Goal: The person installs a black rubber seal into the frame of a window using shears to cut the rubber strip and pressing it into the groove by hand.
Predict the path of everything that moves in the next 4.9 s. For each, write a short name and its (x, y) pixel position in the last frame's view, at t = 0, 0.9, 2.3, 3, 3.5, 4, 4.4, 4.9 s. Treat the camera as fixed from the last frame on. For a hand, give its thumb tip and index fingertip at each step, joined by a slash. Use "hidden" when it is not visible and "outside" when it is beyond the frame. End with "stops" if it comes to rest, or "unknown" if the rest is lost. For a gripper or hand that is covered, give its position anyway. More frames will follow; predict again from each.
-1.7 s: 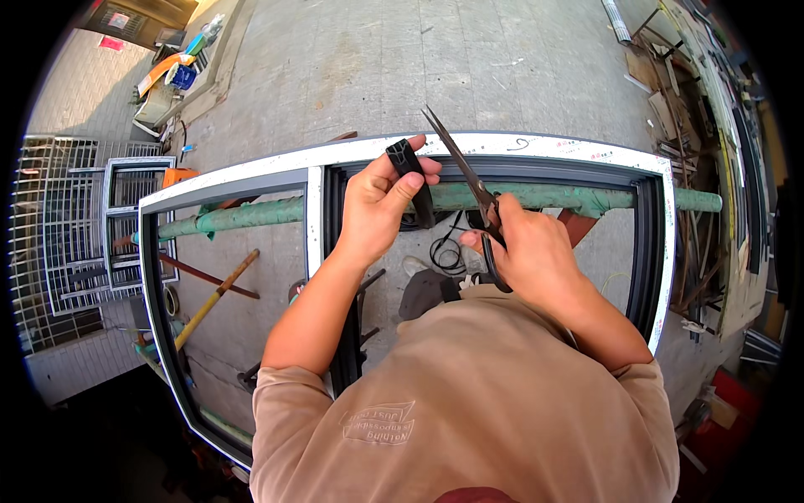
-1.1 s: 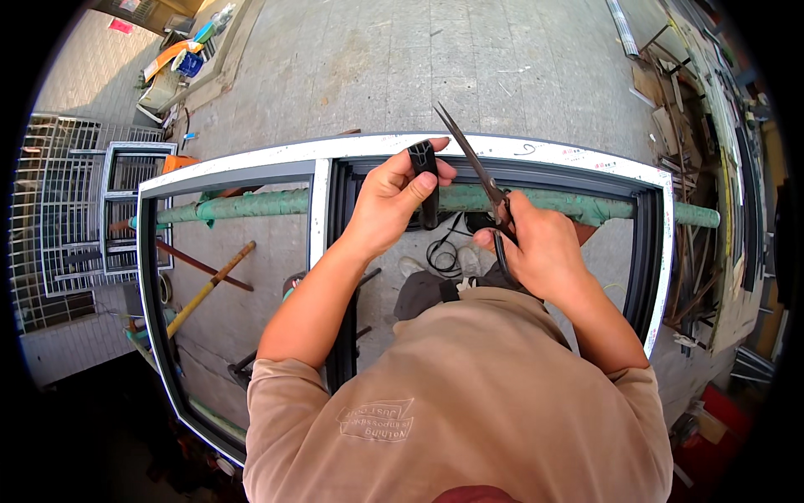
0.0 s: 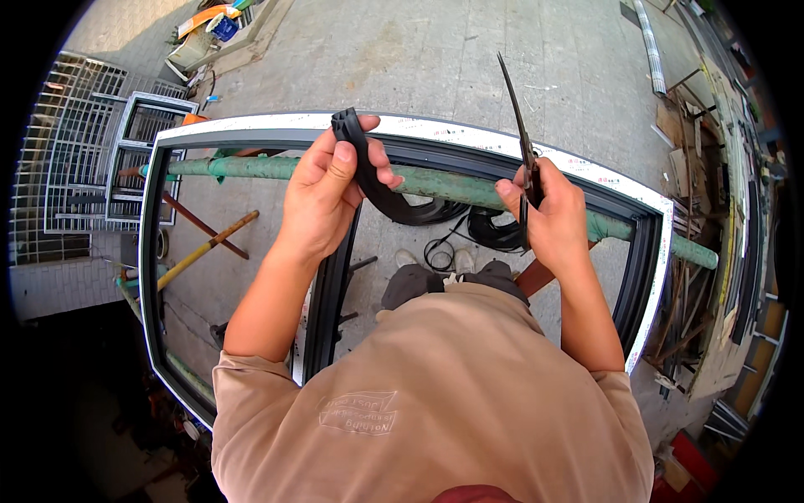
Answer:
black-handled shears: (529, 163) (533, 146) (659, 221) stops
black rubber seal strip: (374, 189) (379, 253) (395, 227) (373, 229) (371, 230) (359, 237) (491, 208) (574, 237)
left hand: (341, 139)/(373, 120) (342, 218)/(359, 199) (376, 221)/(397, 191) (381, 257)/(416, 240) (379, 254)/(407, 237) (375, 254)/(390, 228) (473, 231)/(465, 242) (545, 250)/(557, 215)
right hand: (499, 184)/(526, 189) (544, 183)/(564, 163) (417, 282)/(410, 235) (395, 266)/(376, 252) (393, 261)/(379, 245) (416, 256)/(419, 227) (491, 213)/(489, 193) (624, 246)/(607, 223)

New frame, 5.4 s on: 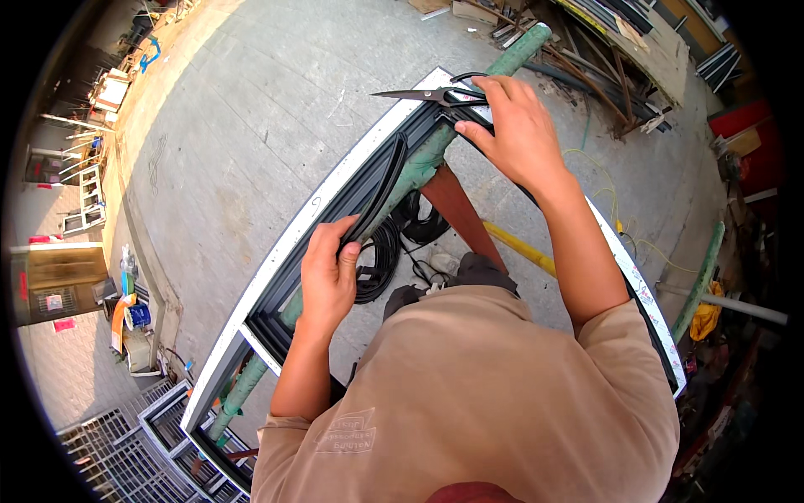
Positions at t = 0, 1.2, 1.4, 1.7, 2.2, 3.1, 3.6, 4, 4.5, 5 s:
black-handled shears: (442, 96) (290, 120) (236, 187) (210, 297) (214, 353) (208, 366) stops
black rubber seal strip: (379, 195) (335, 286) (304, 334) (309, 367) (316, 382) (311, 340) (309, 345) (304, 347) (302, 351) (299, 353)
left hand: (358, 240)/(354, 220) (350, 331)/(338, 308) (335, 363)/(326, 342) (338, 386)/(330, 367) (341, 392)/(336, 375) (328, 352)/(338, 347) (322, 357)/(328, 354) (315, 357)/(334, 358) (311, 360)/(332, 358) (310, 362)/(330, 359)
right hand: (464, 118)/(483, 84) (325, 129)/(309, 97) (256, 203)/(248, 176) (228, 301)/(212, 270) (231, 362)/(215, 337) (293, 336)/(307, 324) (288, 336)/(302, 329) (282, 336)/(295, 331) (280, 343)/(288, 331) (277, 344)/(279, 327)

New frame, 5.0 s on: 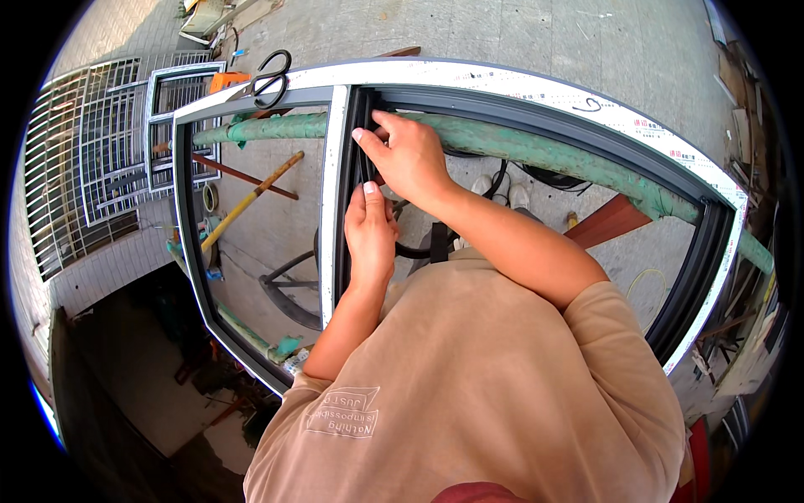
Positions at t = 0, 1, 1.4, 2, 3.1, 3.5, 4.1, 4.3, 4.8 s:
black rubber seal strip: (367, 163) (365, 168) (360, 161) (364, 160) (366, 175) (366, 176) (359, 156) (357, 154) (354, 144)
left hand: (368, 182)/(387, 198) (360, 182)/(383, 196) (364, 182)/(388, 192) (359, 177)/(384, 177) (389, 206)/(373, 181) (391, 235)/(368, 206) (368, 164)/(323, 132) (363, 160)/(324, 136) (355, 153)/(326, 140)
right hand: (356, 135)/(374, 117) (354, 144)/(373, 116) (331, 152)/(372, 130) (363, 124)/(379, 118) (353, 145)/(373, 162) (356, 139)/(378, 154) (347, 128)/(376, 146) (344, 128)/(373, 147) (355, 148)/(370, 147)

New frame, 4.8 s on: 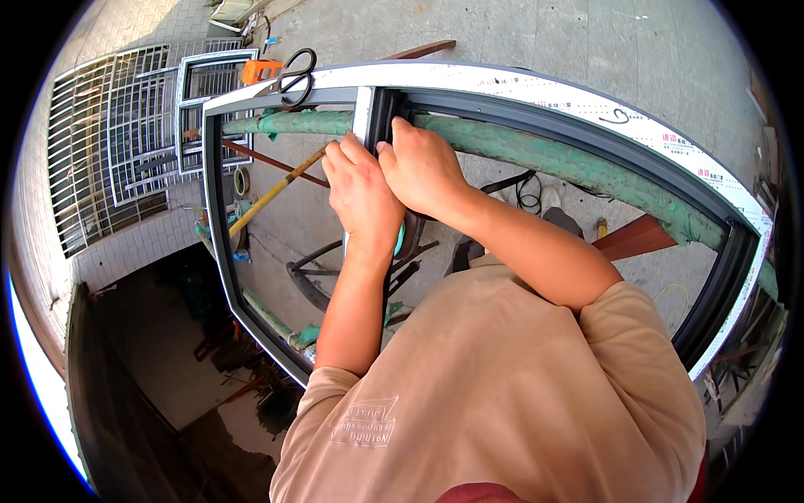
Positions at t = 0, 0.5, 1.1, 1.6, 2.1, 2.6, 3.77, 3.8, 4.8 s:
black rubber seal strip: (383, 145) (382, 141) (386, 142) (385, 142) (385, 142) (385, 145) (404, 212) (403, 214) (397, 236)
left hand: (384, 153)/(355, 139) (383, 155)/(353, 141) (388, 153)/(350, 139) (386, 157)/(352, 141) (385, 159)/(352, 139) (387, 154)/(355, 145) (357, 221)/(333, 197) (346, 233)/(328, 210) (433, 329)/(406, 333)
right hand: (384, 149)/(399, 148) (387, 150)/(401, 110) (395, 155)/(398, 106) (397, 157)/(399, 103) (398, 162)/(394, 110) (398, 167)/(389, 125) (417, 275)/(437, 266) (414, 277)/(435, 267) (401, 282)/(416, 276)

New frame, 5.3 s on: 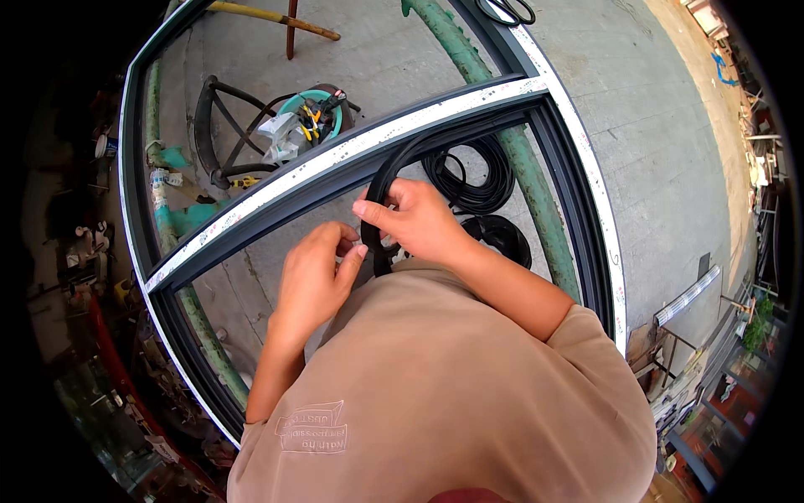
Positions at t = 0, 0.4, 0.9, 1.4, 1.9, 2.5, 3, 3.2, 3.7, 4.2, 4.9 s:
black rubber seal strip: (379, 182) (381, 181) (397, 164) (394, 159) (392, 160) (387, 162) (381, 166) (378, 166) (383, 165) (390, 160) (393, 158)
left hand: (366, 265)/(358, 253) (364, 225)/(361, 207) (355, 205)/(358, 200) (347, 194)/(349, 193) (347, 193)/(349, 191) (350, 192)/(351, 188) (349, 191)/(352, 188) (346, 186)/(348, 182) stops
right hand: (355, 208)/(364, 212) (375, 195)/(380, 206) (494, 121)/(489, 79) (485, 116)/(485, 84) (461, 127)/(468, 91) (438, 137)/(450, 99) (413, 153)/(426, 107) (420, 151)/(428, 106) (443, 141)/(431, 105) (489, 127)/(477, 86) (475, 122)/(481, 90)

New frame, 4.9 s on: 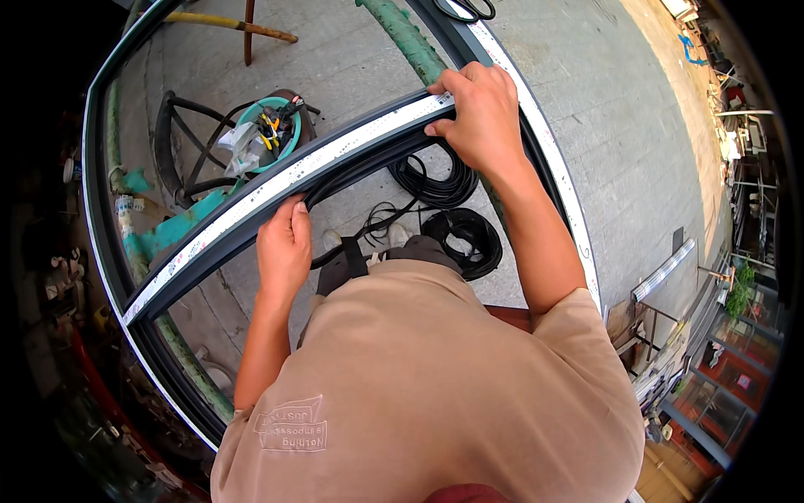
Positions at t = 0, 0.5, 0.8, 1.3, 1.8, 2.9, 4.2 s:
black rubber seal strip: (352, 169) (356, 165) (351, 165) (324, 186) (325, 186) (336, 179) (331, 182)
right hand: (434, 124)/(438, 91) (463, 124)/(461, 83) (457, 121)/(456, 84) (341, 192)/(308, 137) (342, 180)/(316, 137) (375, 163)/(344, 121) (316, 157)/(345, 136)

